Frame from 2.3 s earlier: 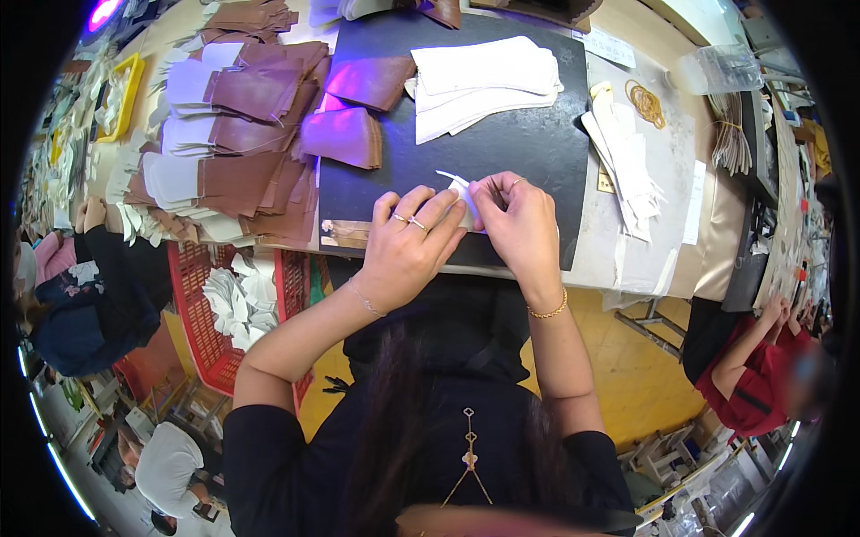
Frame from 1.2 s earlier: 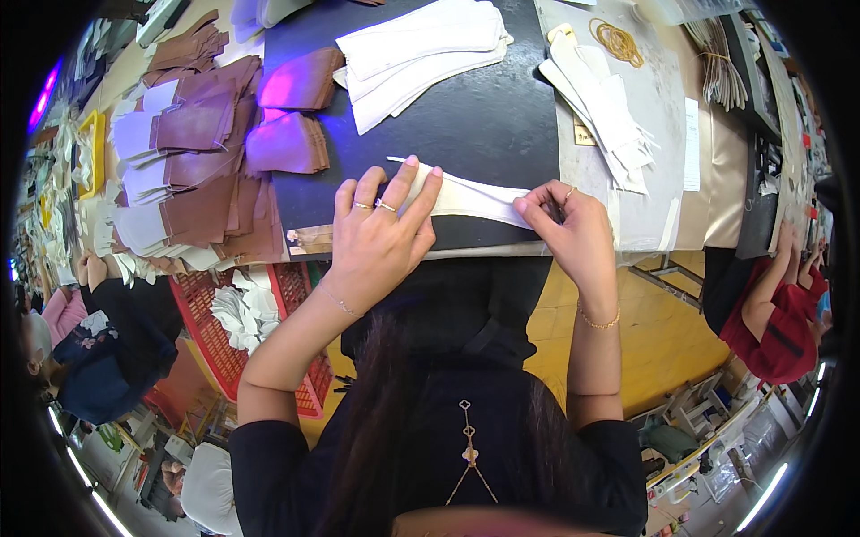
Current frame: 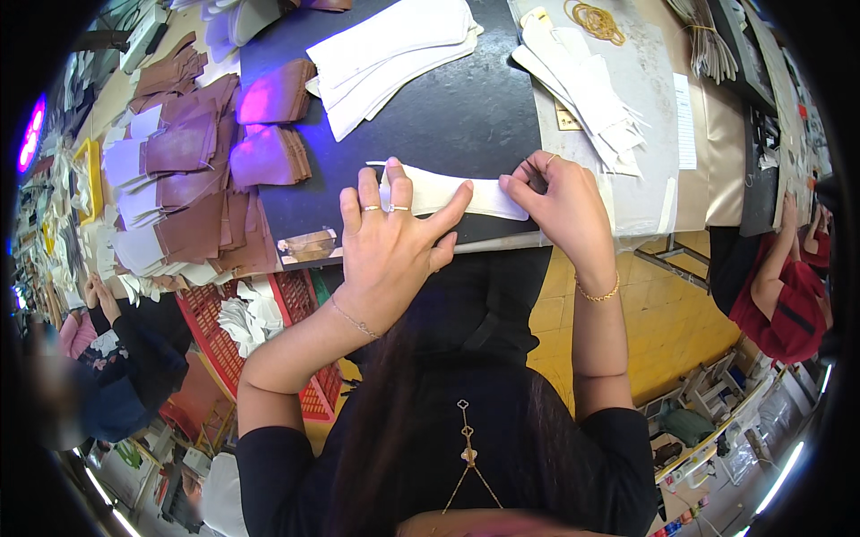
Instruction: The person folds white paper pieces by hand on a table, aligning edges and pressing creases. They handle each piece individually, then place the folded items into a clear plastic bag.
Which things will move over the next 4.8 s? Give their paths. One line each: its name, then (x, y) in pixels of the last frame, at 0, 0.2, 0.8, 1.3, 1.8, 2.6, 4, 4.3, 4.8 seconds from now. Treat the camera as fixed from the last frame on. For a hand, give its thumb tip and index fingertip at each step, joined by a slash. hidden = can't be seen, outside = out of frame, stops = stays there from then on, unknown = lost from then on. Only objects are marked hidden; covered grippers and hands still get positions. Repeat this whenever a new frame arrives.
white shaped paper piece: (454, 195) (453, 193) (449, 195) (447, 195) (449, 194) (459, 237) (453, 229) stops
small dark thread snips: hidden hidden hidden (528, 248) (523, 261) (553, 206) (483, 232) (481, 243) (475, 249)
long thin white tape strip: (500, 180) (498, 180) (522, 184) hidden hidden (510, 183) (464, 210) hidden hidden
left hand: (439, 231)/(464, 184) (461, 231)/(482, 185) (478, 226)/(506, 185) (481, 227)/(506, 183) (483, 224)/(505, 183) (455, 213)/(477, 189) (432, 211)/(440, 180) (427, 207)/(442, 171) (426, 206)/(444, 167)
right hand: (505, 180)/(523, 184) (502, 176)/(524, 183) (531, 186)/(547, 188) (527, 240)/(520, 202) (522, 255)/(516, 212) (528, 199)/(525, 177) (470, 227)/(465, 194) (457, 236)/(456, 191) (460, 235)/(457, 197)

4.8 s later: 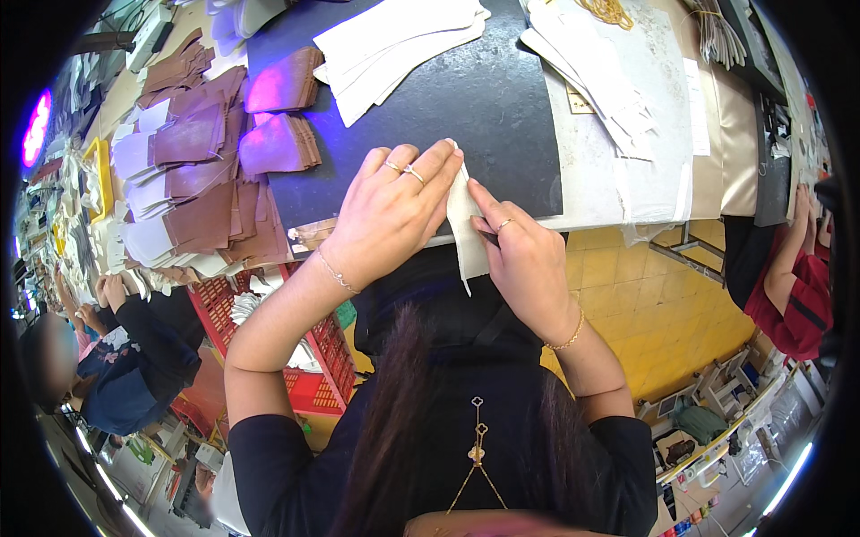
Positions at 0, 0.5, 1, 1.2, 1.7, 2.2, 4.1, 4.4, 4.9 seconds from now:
white shaped paper piece: (462, 215) (458, 210) (444, 190) (449, 190) (444, 186) (435, 177) (413, 192) (410, 200) (544, 90)
small dark thread snips: (489, 235) (484, 245) (502, 254) (510, 259) (517, 269) hidden (514, 242) (523, 230) (588, 226)
left hand: (438, 193)/(456, 152) (430, 178)/(430, 129) (410, 188)/(429, 151) (419, 194)/(436, 154) (434, 223)/(453, 187) (434, 221)/(441, 177) (454, 224)/(454, 204) (455, 231)/(454, 216) (593, 146)/(595, 124)
right hand: (474, 222)/(470, 183) (499, 235)/(469, 182) (478, 202)/(449, 162) (506, 249)/(478, 209) (524, 256)/(491, 218) (517, 241)/(485, 205) (501, 250)/(514, 218) (500, 224)/(514, 198) (566, 218)/(580, 204)

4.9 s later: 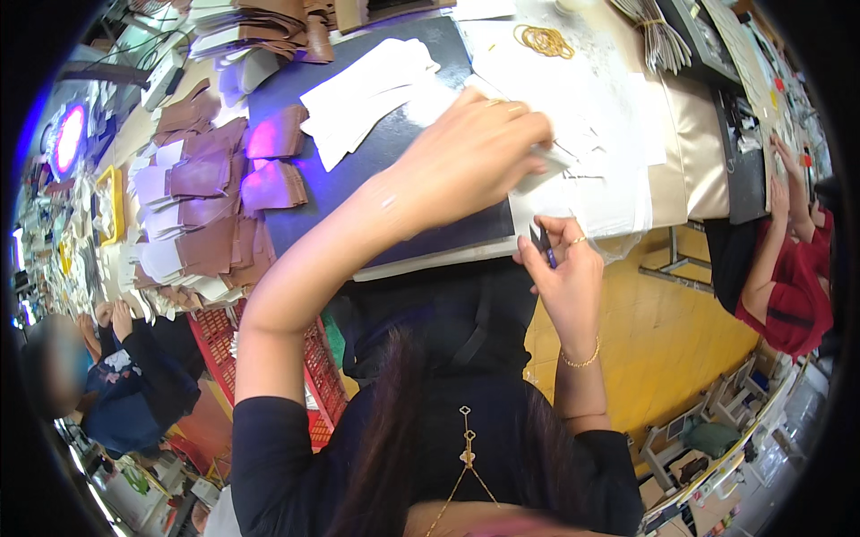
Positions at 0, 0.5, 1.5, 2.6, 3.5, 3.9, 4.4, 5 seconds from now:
white shaped paper piece: (490, 128) (536, 110) stops
white shaped paper piece: (360, 83) (371, 79) (403, 126) (382, 235) (371, 237) (378, 238) (392, 237) (402, 235)
small dark thread snips: (544, 244) (517, 250) (524, 258) hidden hidden hidden hidden hidden
long thin white tape strip: hidden hidden hidden (410, 229) (386, 213) (388, 214) (402, 219) (425, 225)
left hand: (531, 169)/(530, 149) (359, 102)/(356, 84) (392, 137)/(424, 110) (401, 216)/(424, 241) (385, 258)/(379, 234) (388, 260)/(382, 234) (385, 261)/(380, 231) (386, 260)/(393, 220)
right hand: (522, 239)/(536, 226) (492, 253)/(501, 232) (500, 259)/(507, 234) (407, 235)/(406, 214) (389, 215)/(400, 222) (395, 215)/(406, 224) (421, 223)/(435, 227) (433, 223)/(449, 229)

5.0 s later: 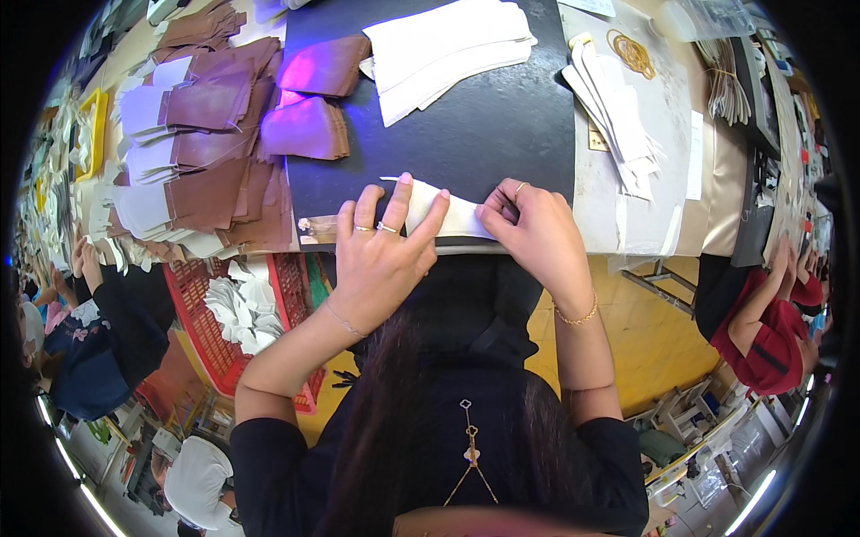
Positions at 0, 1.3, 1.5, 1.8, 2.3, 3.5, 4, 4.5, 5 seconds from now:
white shaped paper piece: (457, 216) (462, 216) (464, 216) (488, 240) (527, 219) (524, 219) stops
small dark thread snips: hidden hidden hidden hidden (553, 172) (564, 220) (561, 204) (558, 187) hidden
long thin white tape strip: (473, 205) (532, 214) (534, 215) (537, 195) (542, 160) hidden hidden (529, 169) hidden
left hand: (419, 234)/(440, 193) (461, 248)/(494, 216) (463, 247)/(500, 212) (482, 260)/(507, 226) (500, 207)/(521, 184) (502, 208)/(523, 185) (472, 146)/(485, 114) (485, 210)/(497, 176) (487, 208)/(500, 177)
right hand: (485, 207)/(497, 215) (537, 213)/(554, 224) (542, 213)/(559, 223) (548, 207)/(567, 208) (548, 165)/(560, 162) (570, 208)/(557, 172) (568, 201)/(548, 165) (532, 185)/(532, 163) (536, 215)/(529, 181)

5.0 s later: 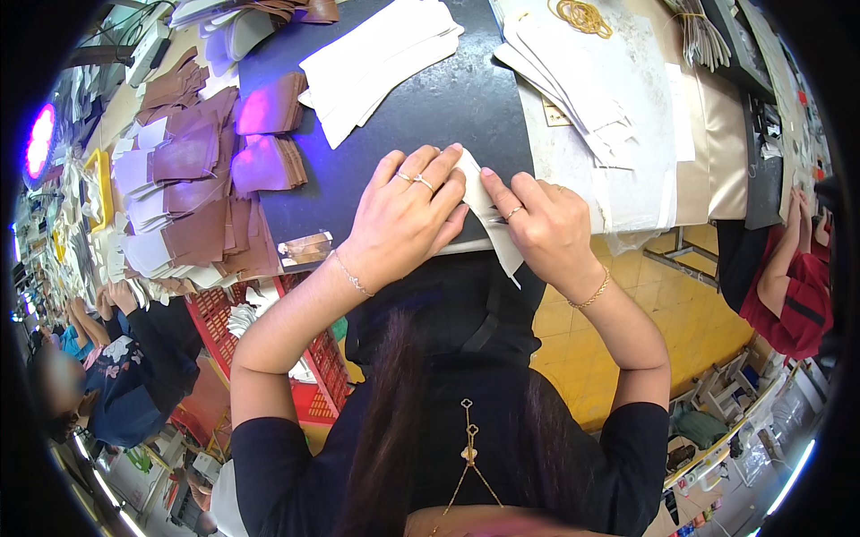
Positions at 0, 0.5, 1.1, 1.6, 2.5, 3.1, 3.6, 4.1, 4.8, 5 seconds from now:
white shaped paper piece: (486, 209) (483, 211) (436, 184) (436, 186) (427, 176) (417, 174) (416, 171) (412, 192) (440, 194) (541, 85)
small dark thread snips: hidden hidden (478, 204) hidden hidden hidden (504, 264) (507, 250) (555, 230) (609, 236)
long thin white tape strip: hidden hidden (459, 184) hidden hidden (484, 212) (478, 213) (484, 226) (493, 262) (519, 251)
left hand: (454, 207)/(458, 175) (449, 202)/(467, 162) (407, 187)/(429, 141) (411, 195)/(432, 160) (418, 213)/(440, 183) (420, 224)/(450, 193) (430, 233)/(460, 204) (439, 219)/(433, 201) (477, 219)/(469, 197) (580, 108)/(582, 82)
right hand: (505, 206)/(489, 173) (499, 204)/(483, 171) (472, 203)/(465, 185) (485, 225)/(468, 198) (487, 219)/(467, 189) (515, 245)/(490, 213) (508, 248)/(483, 218) (498, 259)/(503, 215) (544, 224)/(551, 191) (589, 232)/(596, 202)

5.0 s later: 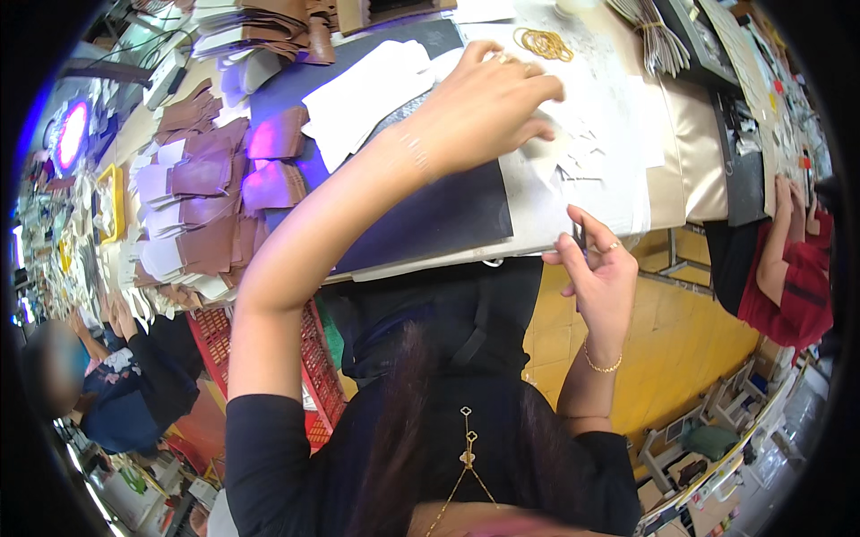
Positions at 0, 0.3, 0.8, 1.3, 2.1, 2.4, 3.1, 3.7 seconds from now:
white shaped paper piece: (508, 110) (528, 99) stops
white shaped paper piece: (360, 85) (371, 76) (394, 131) (430, 196) stops
small dark thread snips: (580, 240) (607, 260) (647, 288) (642, 247) (562, 252) (653, 262) (711, 265) (764, 330)
long thin white tape strip: (497, 260) (537, 253) (565, 260) (558, 268) (491, 289) (492, 269) (547, 322) (684, 300)
left hand: (539, 125)/(539, 101) (368, 97)/(358, 74) (390, 151)/(379, 129) (539, 279)/(556, 245) (489, 279)/(497, 258) (458, 267)/(460, 268) (427, 322)/(434, 291) (419, 236)/(418, 207)
right hand: (560, 237)/(566, 211) (590, 235)/(593, 205) (647, 242)/(648, 207) (638, 226)/(617, 165) (563, 202)/(545, 202) (686, 228)/(678, 213) (752, 251)/(745, 241) (800, 326)/(791, 291)

